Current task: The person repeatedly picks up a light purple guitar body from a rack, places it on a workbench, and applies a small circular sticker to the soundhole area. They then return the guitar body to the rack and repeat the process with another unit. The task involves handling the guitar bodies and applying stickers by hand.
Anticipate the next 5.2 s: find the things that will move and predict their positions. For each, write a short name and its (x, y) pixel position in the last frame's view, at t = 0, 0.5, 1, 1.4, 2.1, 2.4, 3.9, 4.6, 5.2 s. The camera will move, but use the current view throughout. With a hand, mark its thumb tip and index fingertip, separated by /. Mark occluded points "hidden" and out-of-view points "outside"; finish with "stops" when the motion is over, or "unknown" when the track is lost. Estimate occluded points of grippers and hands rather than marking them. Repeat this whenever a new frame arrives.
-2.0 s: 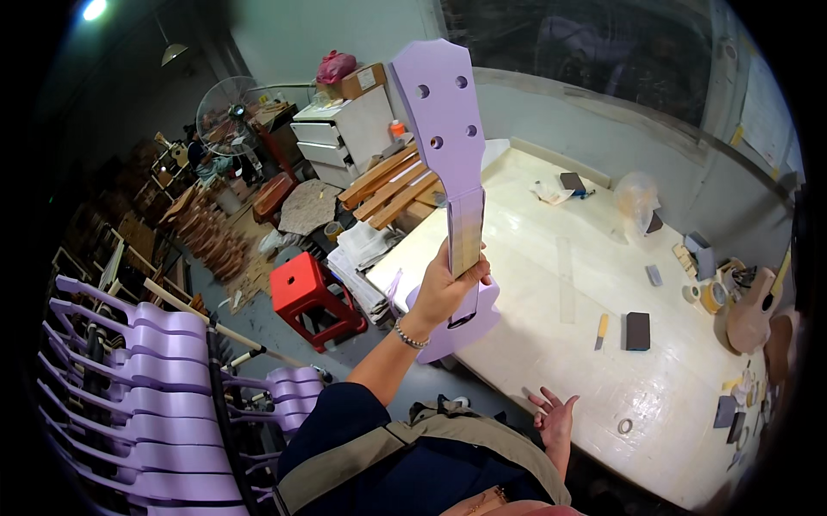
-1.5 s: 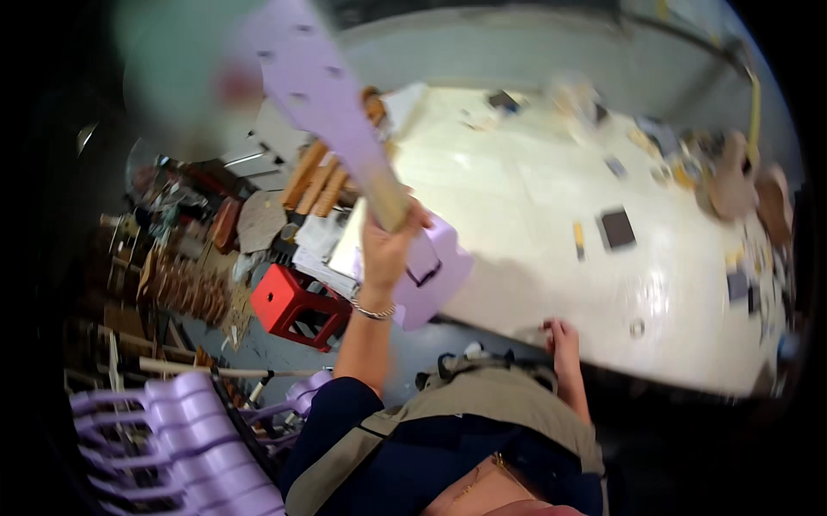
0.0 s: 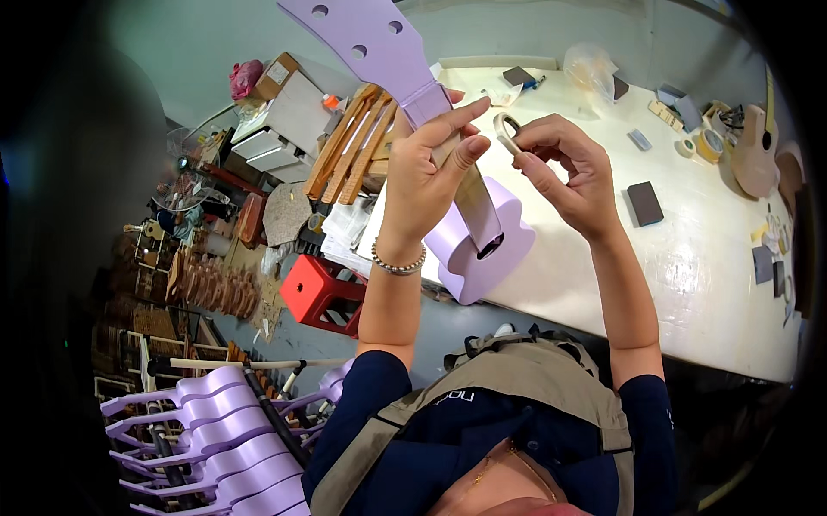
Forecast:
light purple ukulele body: (465, 187) (454, 188) (443, 196) (446, 191) (452, 180) (442, 179) (432, 208) (440, 192) (448, 187)
small roll of masking tape: (509, 134) (537, 153) (557, 112) (545, 80) outside outside (489, 119) hidden hidden
left hand: (491, 140)/(486, 108) (483, 150)/(485, 142) (461, 152)/(448, 147) (465, 135)/(452, 101) (480, 152)/(485, 126) (466, 153)/(468, 111) (437, 152)/(429, 154) (464, 163)/(462, 116) (473, 166)/(476, 122)
right hand: (524, 161)/(519, 147) (517, 148)/(519, 138) (560, 102)/(561, 72) (511, 115)/(521, 107) (328, 39)/(346, 4) (431, 27)/outside (480, 144)/(478, 98) (311, 16)/outside outside

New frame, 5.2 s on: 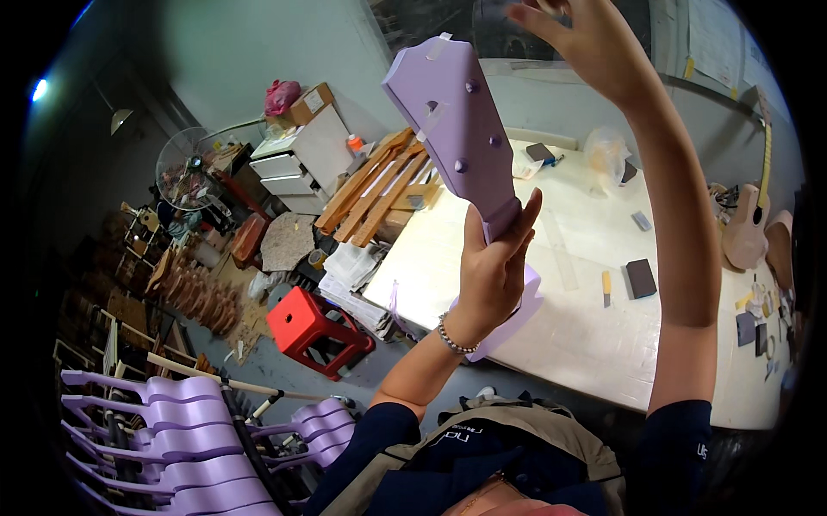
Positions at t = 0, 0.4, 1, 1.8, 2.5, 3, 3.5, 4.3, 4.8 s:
light purple ukulele body: (504, 245) (497, 238) (575, 270) outside outside outside outside stops
small roll of masking tape: hidden (644, 305) (645, 325) (644, 354) stops
left hand: (526, 230)/(539, 194) (510, 221)/(457, 182) (599, 275)/(606, 264) (548, 514)/outside outside (498, 469)/(504, 462) (504, 474)/(511, 466) (498, 481)/(505, 473) (496, 479)/(503, 473)
right hand: (513, 17)/outside (636, 320)/(644, 303) (635, 315)/(637, 296) outside outside outside outside outside outside

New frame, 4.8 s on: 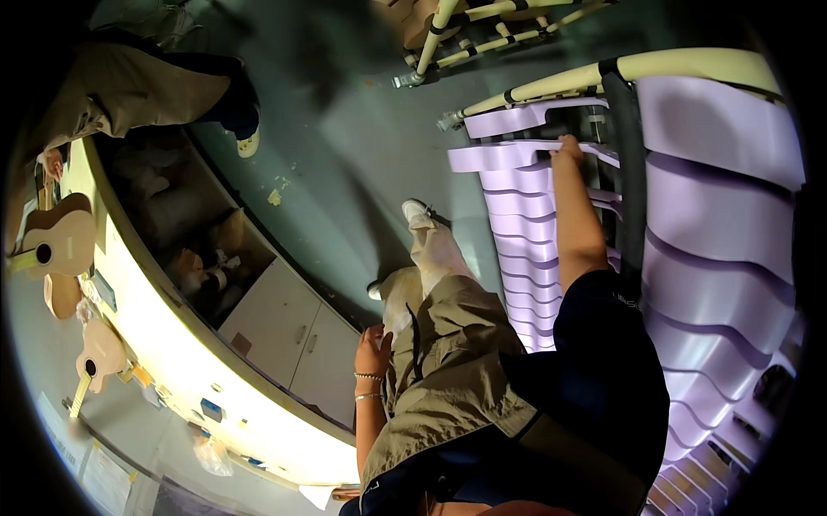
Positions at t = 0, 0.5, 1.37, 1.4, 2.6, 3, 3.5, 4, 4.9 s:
light purple ukulele body: (519, 154) (358, 299) (273, 448) (275, 447) (303, 449) (298, 444) (290, 443) (277, 441) (322, 460)
left hand: (391, 334)/(382, 328) (369, 319)/(336, 299) (274, 488)/(270, 479) (275, 487)/(271, 479) (326, 486)/(325, 478) (313, 492)/(317, 488) (293, 493)/(295, 492) (275, 505)/(272, 493) (366, 496)/(353, 483)
right hand: (558, 136)/(559, 139) (349, 297)/(350, 283) (232, 317)/(248, 329) (229, 317)/(246, 330) (199, 362)/(234, 362) (202, 346)/(235, 352) (205, 335)/(230, 337) (245, 338)/(244, 331) (269, 383)/(242, 375)

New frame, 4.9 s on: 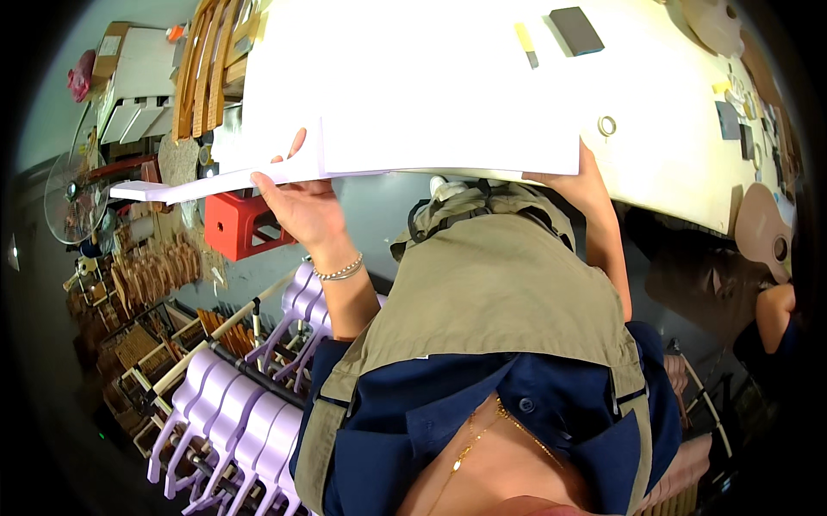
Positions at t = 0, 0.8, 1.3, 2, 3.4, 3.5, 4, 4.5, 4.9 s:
light purple ukulele body: (362, 144) (366, 176) (374, 199) (356, 182) (365, 109) (369, 112) (372, 116) (388, 119) (404, 120)
left hand: (250, 180)/(278, 155) (313, 196)/(329, 179) (338, 201)/(350, 184) (263, 182)/(251, 171) (275, 106)/(294, 93) (276, 114)/(297, 100) (274, 116)/(301, 103) (312, 104)/(334, 86) (358, 122)/(385, 88)
right hand: (525, 174)/(544, 118) (471, 215)/(485, 88) (478, 197)/(452, 136) (485, 175)/(504, 101) (573, 138)/(533, 111) (577, 141)/(535, 110) (587, 138)/(542, 111) (591, 142)/(553, 116) (561, 167)/(567, 136)

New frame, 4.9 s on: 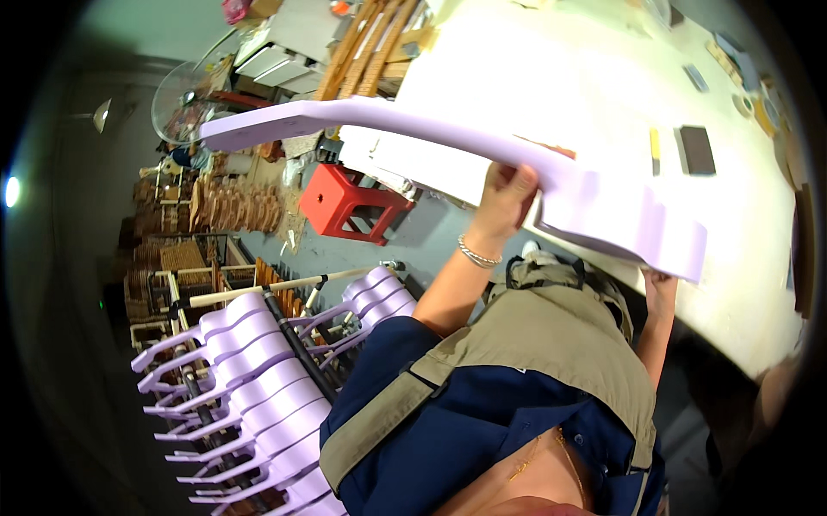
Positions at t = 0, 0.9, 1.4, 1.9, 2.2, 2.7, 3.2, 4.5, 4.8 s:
light purple ukulele body: (543, 181) (569, 156) (578, 159) (550, 158) (566, 161) (588, 160) (591, 179) (541, 156) (548, 161)
small roll of masking tape: (698, 247) (698, 247) (698, 247) (698, 247) (698, 247) (657, 148) (668, 182) hidden outside
left hand: (530, 170)/(553, 151) (516, 144)/(532, 107) (520, 144)/(539, 106) (510, 115)/(507, 93) (510, 97)/(429, 61) (603, 141)/(601, 111) (609, 156)/(599, 144) (565, 154)/(579, 113) (557, 141)/(493, 90)
right hand: (648, 270)/(662, 244) (689, 248)/(674, 224) (691, 253)/(672, 225) (667, 253)/(655, 247) (686, 253)/(692, 256) (653, 173)/(657, 162) (643, 148)/(650, 139) outside outside

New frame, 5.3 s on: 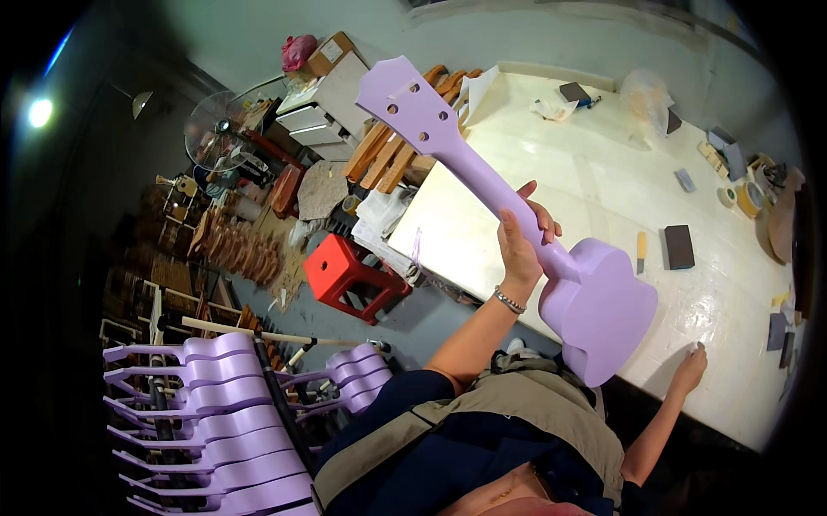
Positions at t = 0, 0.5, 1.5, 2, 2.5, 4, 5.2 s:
light purple ukulele body: (549, 255) (559, 250) (553, 232) (515, 192) (517, 186) (534, 189) outside
left hand: (498, 213)/(531, 187) (506, 199)/(542, 177) (540, 184)/(550, 157) (536, 169)/(520, 140) (534, 161)/(516, 136) (551, 169)/(559, 152) outside
right hand: (691, 351)/(701, 340) (660, 350)/(640, 332) (615, 345)/(603, 351) (640, 336)/(596, 336) (641, 336)/(598, 338) (645, 327)/(632, 312) outside

